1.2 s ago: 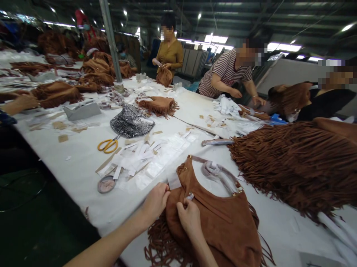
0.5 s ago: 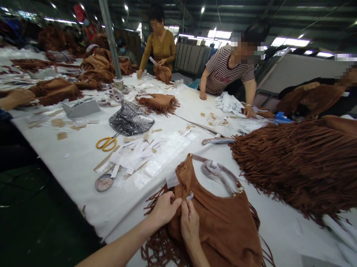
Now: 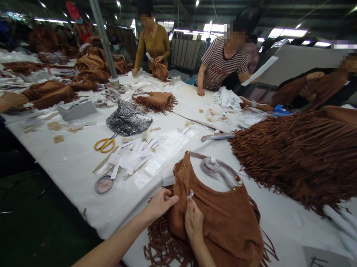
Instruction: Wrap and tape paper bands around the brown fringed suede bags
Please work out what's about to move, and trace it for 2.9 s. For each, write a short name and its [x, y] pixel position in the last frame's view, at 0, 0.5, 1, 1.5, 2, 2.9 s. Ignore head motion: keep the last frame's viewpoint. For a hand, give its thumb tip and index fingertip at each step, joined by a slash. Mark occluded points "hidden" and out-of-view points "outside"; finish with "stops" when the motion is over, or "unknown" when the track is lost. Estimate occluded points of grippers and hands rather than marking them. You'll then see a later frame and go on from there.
brown fringed suede bag: [215, 217] [214, 216] [213, 217] [201, 217] [203, 217] [200, 213]
left hand: [177, 196]/[174, 198] [182, 203]/[170, 205] [184, 194]/[177, 203] [167, 191]/[163, 196] [174, 186]/[169, 189] [168, 181]/[161, 184]
right hand: [190, 199]/[183, 202] [190, 202]/[184, 201] [191, 200]/[184, 201] [249, 242]/[233, 240] [254, 230]/[242, 235] [255, 233]/[241, 234]

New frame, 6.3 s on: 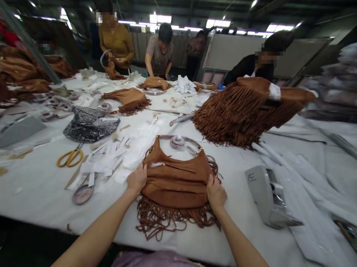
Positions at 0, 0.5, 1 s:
left hand: [146, 166]/[142, 168] [145, 168]/[141, 164] [173, 221]/[174, 215]
right hand: [210, 176]/[211, 181] [215, 184]/[215, 183] [188, 222]/[176, 212]

